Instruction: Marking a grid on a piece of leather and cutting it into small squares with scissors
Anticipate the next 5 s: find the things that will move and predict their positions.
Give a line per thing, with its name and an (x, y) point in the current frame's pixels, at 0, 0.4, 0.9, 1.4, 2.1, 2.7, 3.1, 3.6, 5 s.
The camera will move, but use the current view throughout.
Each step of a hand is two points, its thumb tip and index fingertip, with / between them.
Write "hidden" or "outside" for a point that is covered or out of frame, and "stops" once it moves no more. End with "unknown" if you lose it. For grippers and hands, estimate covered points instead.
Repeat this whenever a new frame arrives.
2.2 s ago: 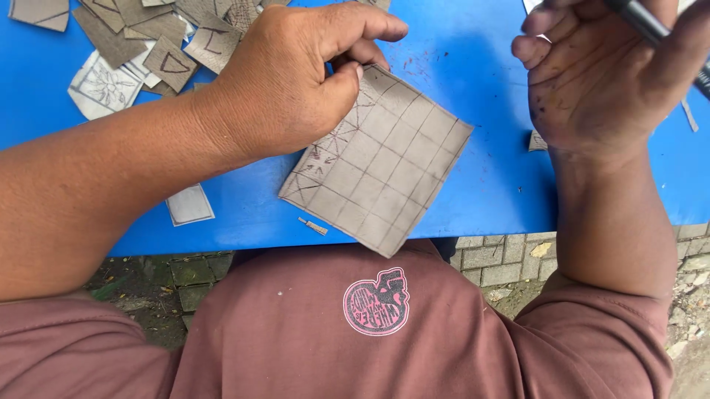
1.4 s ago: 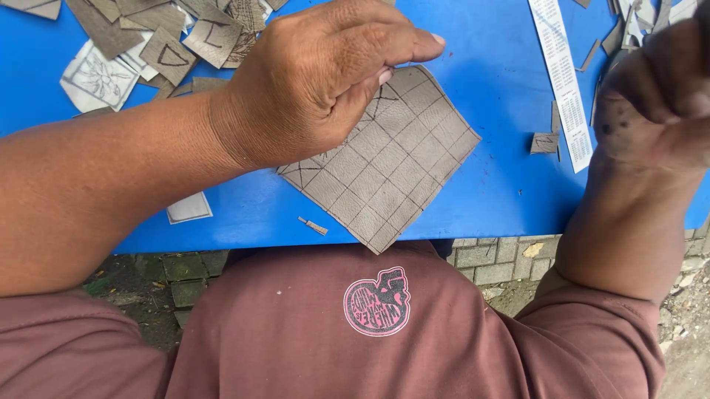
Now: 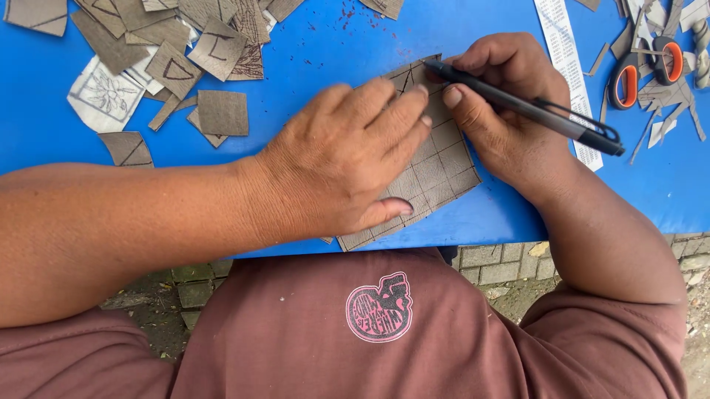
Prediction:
black pen: (524, 105) (529, 115) (501, 126) (502, 122) (520, 115) (534, 108) (538, 110) (503, 123) (525, 121)
left hand: (401, 211)/(426, 119) (397, 209)/(404, 99) (397, 216)/(400, 104) (393, 214)/(399, 104) (392, 213)/(411, 100) (390, 213)/(413, 101) (392, 213)/(412, 99) (391, 215)/(405, 103) (390, 214)/(408, 102)
right hand: (451, 86)/(468, 63) (449, 91)/(462, 81) (426, 108)/(442, 88) (430, 100)/(444, 85) (444, 89)/(456, 84) (446, 87)/(460, 84) (451, 90)/(466, 87) (428, 103)/(441, 88) (444, 105)/(451, 102)

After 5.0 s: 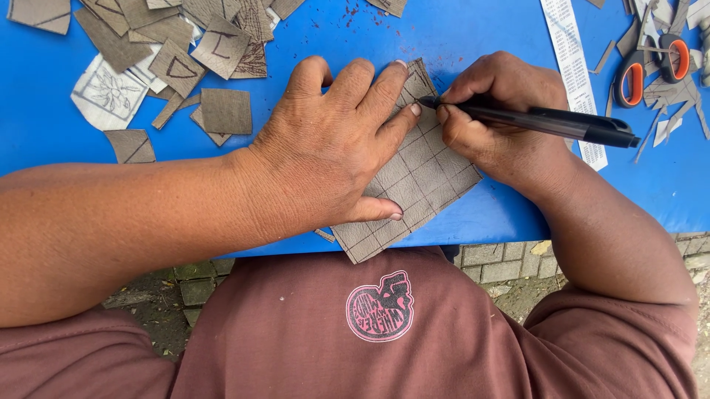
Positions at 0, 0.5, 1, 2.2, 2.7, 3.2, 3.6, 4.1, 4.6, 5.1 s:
grey leather square with drawn grid: (387, 161) (388, 161) (389, 161) (386, 179) (444, 78) (451, 69) (472, 65) (467, 70) stops
black pen: (528, 121) (533, 119) (532, 119) (537, 110) (647, 53) (575, 112) (520, 137) (544, 140) (517, 96) (520, 101)
left hand: (392, 214)/(410, 102) (390, 215)/(412, 103) (389, 214)/(413, 104) (353, 99)/(436, 44) (359, 63)/outside (370, 79)/(392, 46) (376, 206)/(395, 114) (381, 217)/(409, 112) stops
right hand: (446, 104)/(454, 102) (447, 96)/(461, 92) (448, 94)/(464, 87) (454, 108)/(466, 58) (519, 33)/(563, 16) (502, 65)/(536, 39) (459, 152)/(463, 108) (450, 128)/(443, 105) (436, 78)/(456, 69) (437, 86)/(455, 85)

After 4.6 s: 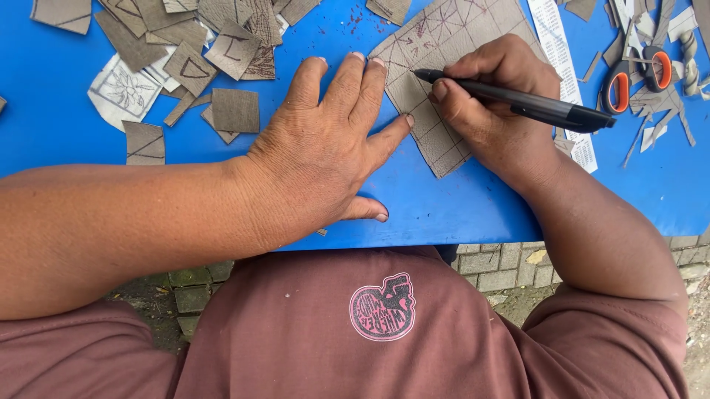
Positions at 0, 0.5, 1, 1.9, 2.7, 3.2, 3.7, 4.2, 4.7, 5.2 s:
black pen: (515, 99) (517, 103) (522, 102) (523, 101) (523, 102) (525, 104) (533, 107) (523, 97) (516, 97) (528, 100)
right hand: (438, 81)/(457, 74) (439, 89)/(456, 88) (439, 92)/(457, 91) (440, 93)/(459, 91) (439, 91)/(459, 90) (441, 95)/(459, 92) (445, 101)/(463, 102) (442, 81)/(463, 76) (438, 81)/(456, 77) (446, 84)/(465, 86)

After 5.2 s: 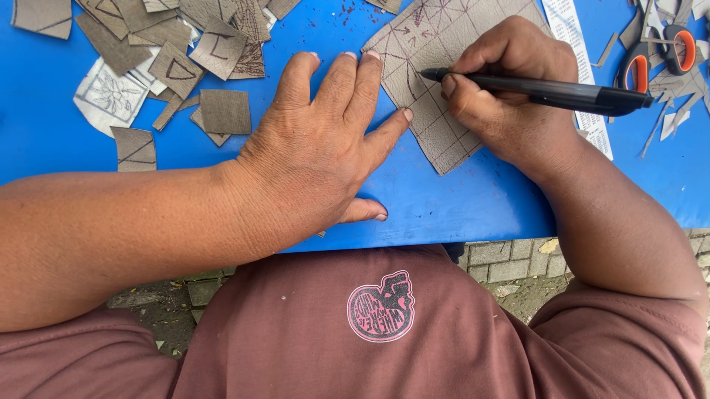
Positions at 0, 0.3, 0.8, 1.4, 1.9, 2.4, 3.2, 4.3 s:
grey leather square with drawn grid: (464, 65) (465, 66) (466, 66) (465, 65) (483, 63) (482, 68) stops
black pen: (536, 90) (541, 94) (546, 98) (546, 99) (577, 65) (521, 120) (515, 119) (537, 112)
left hand: (380, 217)/(406, 106) (381, 218)/(408, 105) (382, 218)/(407, 105) (381, 218)/(408, 106) (383, 223)/(404, 108) (381, 217)/(386, 118) (380, 218)/(395, 98) (379, 217)/(393, 99)
right hand: (447, 75)/(468, 77) (452, 87)/(464, 84) (452, 92)/(469, 91) (451, 93)/(469, 94) (489, 44)/(505, 33) (439, 109)/(451, 97) (431, 109)/(440, 100) (446, 110)/(456, 109)

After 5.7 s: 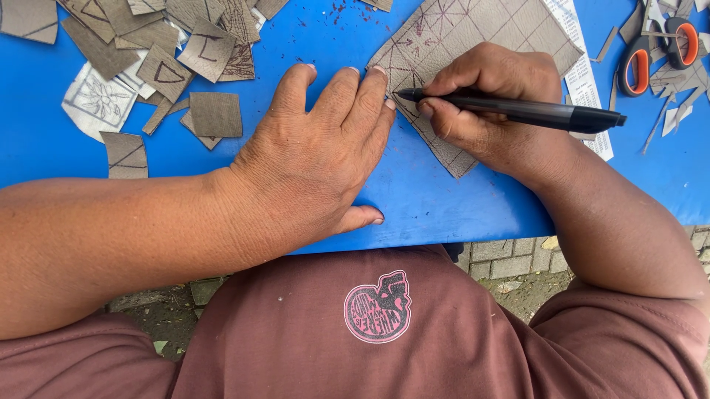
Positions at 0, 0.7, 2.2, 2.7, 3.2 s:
grey leather square with drawn grid: (475, 68) (476, 70) (450, 73) (451, 77) (440, 63)
black pen: (510, 107) (533, 108) (592, 70) (569, 43) (688, 51)
left hand: (374, 218)/(389, 98) (375, 217)/(389, 100) (381, 259)/(378, 206) (383, 148)/(385, 84) (359, 67)/(362, 41)
right hand: (423, 103)/(434, 92) (440, 99)/(452, 99) (516, 22)/(512, 27) (491, 26)/(538, 14) (554, 14)/(565, 26)

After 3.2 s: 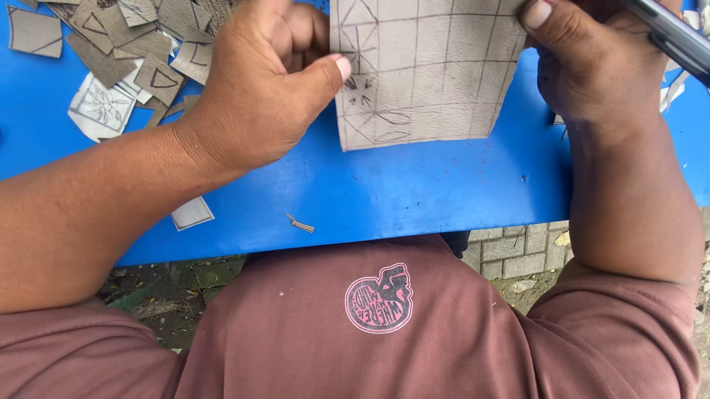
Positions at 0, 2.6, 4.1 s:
grey leather square with drawn grid: (425, 55) (437, 63) (396, 108)
black pen: (666, 28) (655, 30) (548, 63)
left hand: (346, 63)/(347, 38) (332, 89)/(375, 34) (392, 110)/(425, 65)
right hand: (533, 2)/(546, 14) (547, 5)/outside (470, 53)/(496, 22)

